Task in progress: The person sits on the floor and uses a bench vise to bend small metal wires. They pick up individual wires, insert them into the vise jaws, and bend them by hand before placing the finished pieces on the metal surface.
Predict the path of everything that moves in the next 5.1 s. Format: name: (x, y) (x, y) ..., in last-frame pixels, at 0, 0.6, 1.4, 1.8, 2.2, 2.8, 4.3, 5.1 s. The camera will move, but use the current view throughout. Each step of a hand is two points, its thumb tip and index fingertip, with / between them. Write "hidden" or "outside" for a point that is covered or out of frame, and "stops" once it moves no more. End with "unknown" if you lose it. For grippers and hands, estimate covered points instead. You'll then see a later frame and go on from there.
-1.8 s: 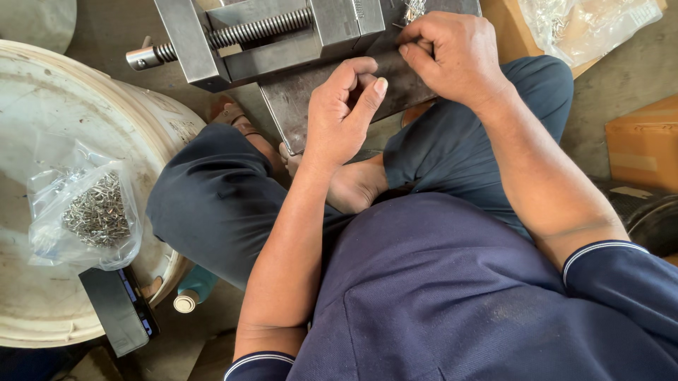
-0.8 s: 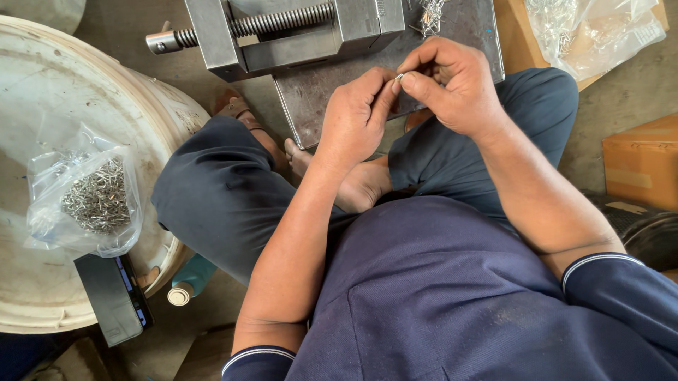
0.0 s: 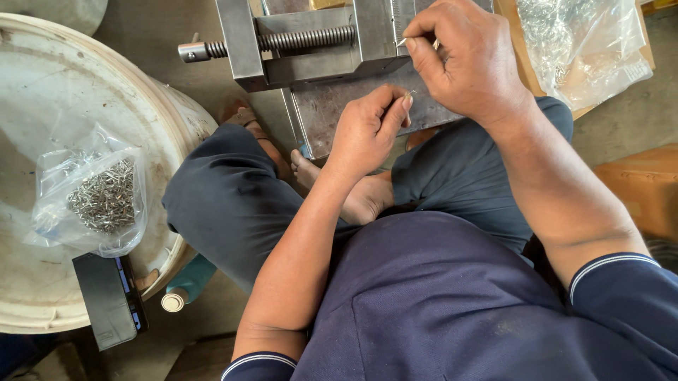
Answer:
small metal wire: (410, 94) (411, 89) (403, 43) hidden hidden hidden hidden hidden
small metal wire: hidden hidden hidden (441, 74) (441, 74) (423, 87) hidden hidden
left hand: (407, 102)/(407, 106) (405, 99)/(409, 101) (413, 104)/(407, 95) (410, 105)/(403, 95) (405, 104)/(400, 94) (415, 108)/(407, 97) (412, 105)/(405, 89) (407, 106)/(400, 92)
right hand: (413, 41)/(419, 38) (420, 86)/(419, 79) (410, 40)/(413, 41) (442, 36)/(439, 32) (456, 66)/(457, 60) (431, 78)/(438, 77) (464, 31)/(461, 26) (453, 65)/(448, 60)

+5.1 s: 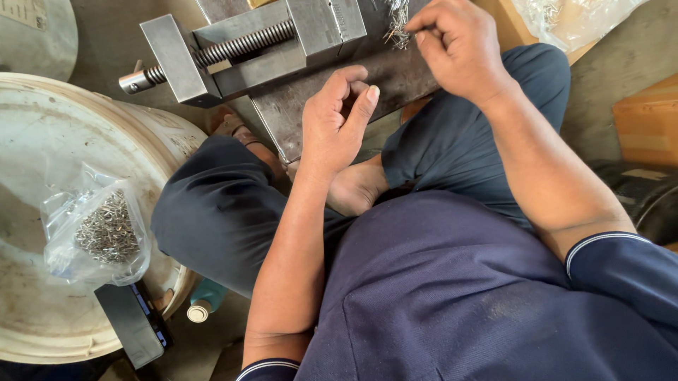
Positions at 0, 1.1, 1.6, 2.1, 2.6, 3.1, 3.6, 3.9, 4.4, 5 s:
small metal wire: hidden hidden hidden (376, 79) (370, 67) (356, 33) hidden hidden hidden hidden
small metal wire: hidden hidden hidden hidden hidden hidden hidden hidden (404, 47) (386, 75)
left hand: (375, 91)/(366, 77) (374, 96)/(365, 80) (375, 100)/(363, 84) (374, 87)/(376, 83) (358, 79)/(370, 76) (372, 86)/(365, 59) (372, 86)/(360, 55) (369, 87)/(359, 60) (371, 89)/(363, 66) (377, 90)/(370, 66)
right hand: (424, 34)/(417, 29) (389, 51)/(394, 42) (402, 54)/(404, 38) (387, 75)/(386, 56) (375, 66)/(380, 59) (366, 32)/(368, 27) (392, 29)/(388, 20) (424, 42)/(423, 36) (416, 53)/(419, 51) (405, 65)/(404, 72)

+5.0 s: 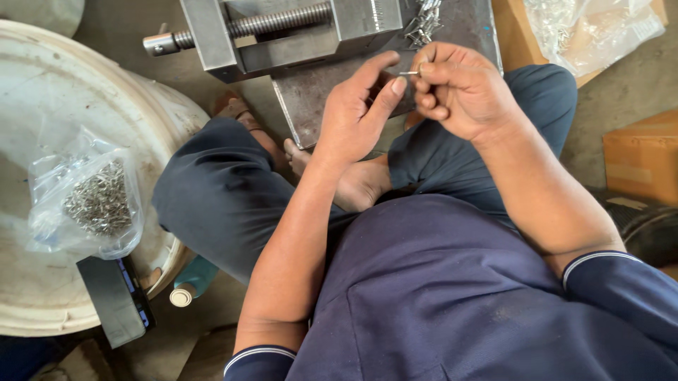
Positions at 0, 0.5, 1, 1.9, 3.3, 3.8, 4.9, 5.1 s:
small metal wire: (409, 73) (398, 74) (388, 23) hidden hidden hidden hidden hidden
small metal wire: hidden hidden hidden hidden (428, 42) (395, 75) (381, 37) (382, 37)
left hand: (399, 86)/(394, 62) (389, 75)/(396, 82) (393, 83)/(387, 49) (397, 90)/(392, 70) (402, 90)/(395, 64) (388, 78)/(393, 92) (399, 88)/(390, 48) (400, 89)/(393, 46)
right hand: (429, 65)/(427, 72) (405, 73)/(411, 73) (401, 21)/(407, 20) (450, 49)/(453, 46) (435, 55)/(437, 55) (400, 80)/(401, 69) (392, 35)/(394, 33) (395, 35)/(395, 34)

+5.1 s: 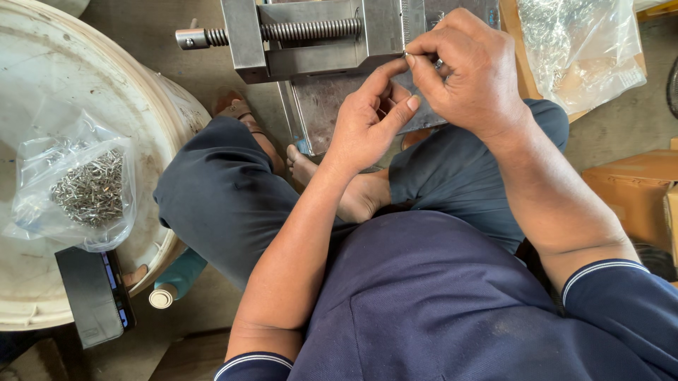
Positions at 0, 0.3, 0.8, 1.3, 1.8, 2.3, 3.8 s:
left hand: (416, 103)/(412, 63) (417, 103)/(411, 62) (417, 102)/(411, 64) (416, 103)/(410, 67) (313, 97)/(310, 87) (191, 28)/(208, 36) (206, 7)/(204, 6)
right hand: (417, 52)/(418, 51) (414, 53)/(417, 51) (413, 53)/(416, 38) (407, 53)/(417, 33) (412, 59)/(422, 32) (412, 68)/outside (397, 77)/outside

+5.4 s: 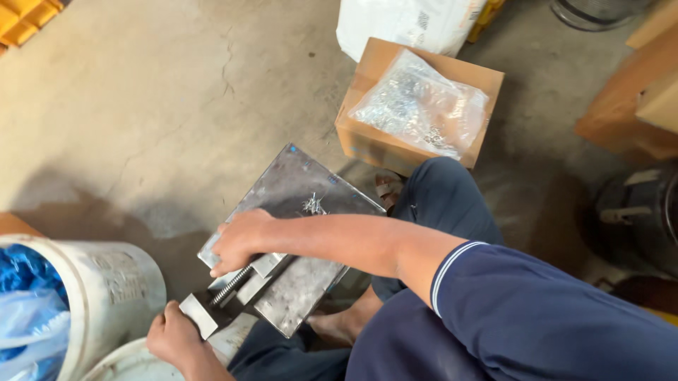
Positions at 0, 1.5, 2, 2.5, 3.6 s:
steel bench vise: (238, 280) (220, 289) stops
brass bar: hidden (234, 236) (239, 255) hidden hidden
left hand: (172, 300)/(181, 306) (270, 285)/(228, 256) (263, 285)/(231, 253) (262, 282)/(227, 253) (264, 280)/(225, 248)
right hand: (218, 275)/(225, 252) (212, 218)/(229, 234) (210, 233)/(230, 245) (216, 239)/(239, 250) (215, 251)/(246, 260)

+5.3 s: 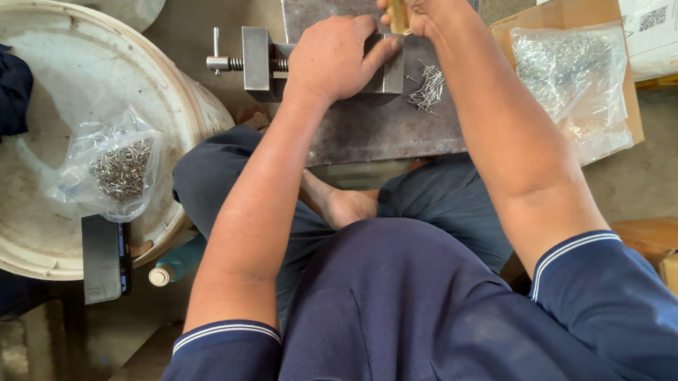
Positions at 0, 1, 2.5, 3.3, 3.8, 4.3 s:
left hand: (393, 45)/(365, 40) outside (242, 48)/(234, 33) (344, 82)/(397, 101) (339, 72)/(398, 96) (331, 88)/(384, 99)

